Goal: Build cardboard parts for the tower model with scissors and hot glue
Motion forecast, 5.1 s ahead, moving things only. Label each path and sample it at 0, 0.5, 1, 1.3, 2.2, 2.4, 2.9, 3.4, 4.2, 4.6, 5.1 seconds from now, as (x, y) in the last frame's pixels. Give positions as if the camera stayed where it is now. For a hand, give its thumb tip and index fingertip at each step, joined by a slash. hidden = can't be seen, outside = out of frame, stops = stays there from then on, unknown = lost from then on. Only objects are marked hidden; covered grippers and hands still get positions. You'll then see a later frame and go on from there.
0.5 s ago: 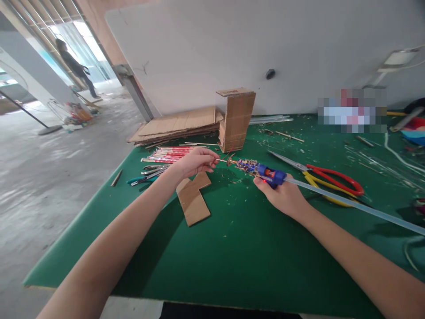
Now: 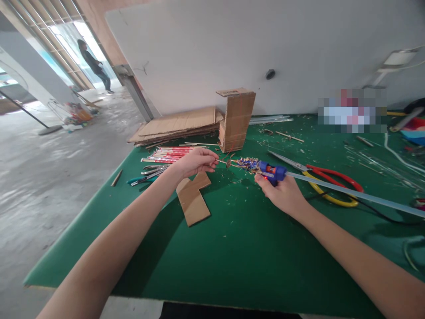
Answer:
blue hot glue gun: (266, 169) (265, 170) (265, 170) (265, 169) (266, 171) (266, 170) (267, 170) (267, 172) (265, 176) (262, 178) (268, 172)
left hand: (215, 161)/(218, 160) (215, 160)/(218, 160) (217, 160)/(218, 162) (217, 160)/(218, 162) (216, 159)/(218, 161) (217, 158)/(218, 161) (218, 157)/(218, 162) (219, 156)/(217, 162) stops
right hand: (254, 175)/(262, 188) (253, 177)/(264, 192) (253, 177)/(264, 191) (254, 175)/(264, 190) (254, 177)/(265, 191) (254, 177)/(265, 192) (255, 177)/(265, 190) (254, 179)/(267, 193) (253, 181)/(266, 191) (252, 184)/(264, 192) (255, 179)/(268, 191)

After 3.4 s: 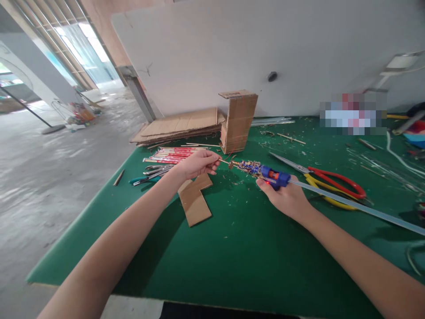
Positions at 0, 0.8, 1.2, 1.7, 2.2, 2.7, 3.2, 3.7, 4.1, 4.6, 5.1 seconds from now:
blue hot glue gun: (268, 174) (266, 178) (264, 180) (270, 174) (283, 161) (281, 161) stops
wooden stick with small cardboard disc: (230, 164) (229, 165) (229, 166) (230, 169) (230, 154) (234, 157) (237, 154) (242, 154) (242, 157) stops
left hand: (221, 157)/(219, 163) (221, 155)/(218, 163) (221, 154)/(218, 162) (223, 155)/(220, 163) (217, 153)/(218, 153) (223, 153)/(222, 152) (226, 149)/(223, 149) (227, 150)/(225, 150) (227, 149)/(224, 151) (227, 149)/(222, 153) (227, 148)/(220, 155)
right hand: (256, 181)/(268, 194) (255, 182)/(267, 193) (254, 186)/(266, 194) (256, 180)/(269, 193) (271, 162)/(267, 170) (268, 163)/(266, 170) (273, 162)/(266, 174) (273, 162)/(265, 174) (271, 163)/(265, 175) (269, 164)/(265, 175) (268, 167)/(266, 177)

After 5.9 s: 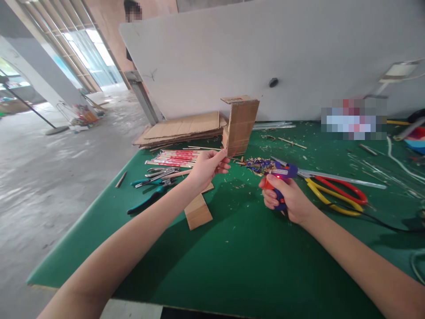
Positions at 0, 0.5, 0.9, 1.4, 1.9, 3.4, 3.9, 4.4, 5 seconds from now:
wooden stick with small cardboard disc: (242, 161) (242, 157) (243, 155) (243, 158) (242, 173) (229, 142) (220, 137) (228, 150) (227, 161)
left hand: (228, 149)/(225, 159) (227, 148)/(225, 158) (227, 148)/(225, 158) (227, 152)/(225, 164) (230, 159)/(223, 167) (222, 156)/(222, 153) (219, 153)/(222, 150) (224, 161)/(224, 158) (225, 174)/(226, 173)

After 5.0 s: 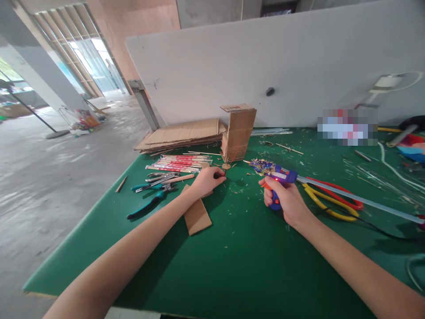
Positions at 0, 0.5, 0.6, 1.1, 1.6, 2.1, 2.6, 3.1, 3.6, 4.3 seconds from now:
blue hot glue gun: (276, 174) (274, 173) (273, 174) (271, 177) (270, 178) (267, 178) stops
wooden stick with small cardboard disc: (226, 167) (224, 166) (220, 165) (206, 150) (208, 152) (205, 151) (217, 136) (223, 135) stops
left hand: (225, 179)/(225, 178) (223, 179)/(222, 179) (222, 177)/(221, 178) (204, 163)/(201, 166) (198, 157)/(198, 159) (197, 145)/(198, 145) (212, 140)/(212, 139) (221, 143)/(224, 140) (222, 145)/(225, 142) (223, 146)/(226, 144)
right hand: (264, 176)/(262, 183) (262, 177)/(260, 184) (261, 178)/(260, 185) (257, 180)/(256, 189) (255, 182)/(256, 193) (253, 185)/(258, 198) stops

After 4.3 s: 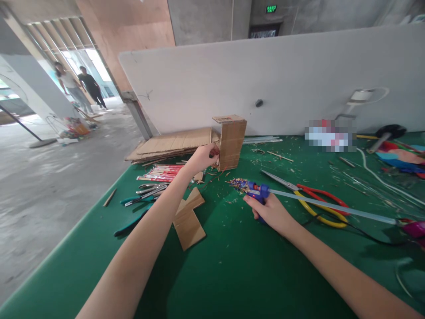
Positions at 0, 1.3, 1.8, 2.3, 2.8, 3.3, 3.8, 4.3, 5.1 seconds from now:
blue hot glue gun: (255, 190) (254, 191) (261, 177) (253, 180) stops
L-shaped cardboard piece: (189, 220) (189, 220) (193, 217) (214, 198) (216, 176) (214, 170) (213, 174) (214, 165) (206, 156)
red and yellow scissors: (307, 195) (307, 195) (307, 195) (307, 195) (307, 195) (304, 190) (323, 151) (295, 167) (275, 188)
left hand: (215, 156)/(218, 154) (201, 210)/(203, 190) (213, 204)/(220, 185) (212, 179)/(214, 171) (204, 168)/(197, 169) (204, 169)/(205, 166) (205, 172)/(202, 172) (205, 169)/(203, 167) (195, 161)/(194, 160)
right hand: (244, 197)/(250, 208) (244, 196)/(249, 207) (265, 186)/(264, 171) (268, 181)/(263, 170) (307, 194)/(307, 194) (309, 196)/(302, 188) (318, 167)/(329, 152) (305, 169)/(284, 175) (270, 201)/(262, 189)

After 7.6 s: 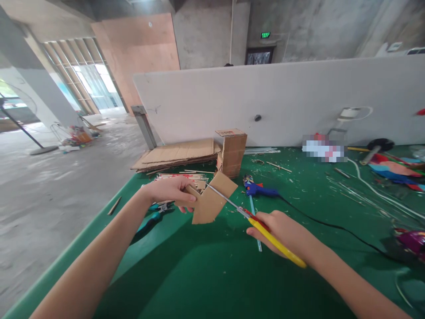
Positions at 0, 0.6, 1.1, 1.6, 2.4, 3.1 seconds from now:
L-shaped cardboard piece: (209, 200) (208, 203) (198, 227) (197, 234) stops
red and yellow scissors: (254, 222) (252, 223) (250, 232) (281, 190) (312, 180) (311, 172)
left hand: (198, 202)/(201, 206) (195, 208)/(199, 212) (191, 218)/(193, 224) (206, 202)/(201, 199) (228, 207)/(231, 189) (225, 183)/(219, 185)
right hand: (247, 229)/(259, 232) (247, 239)/(260, 235) (244, 241)/(261, 243) (271, 203)/(287, 204) (308, 185)/(316, 185) (297, 179)/(290, 186)

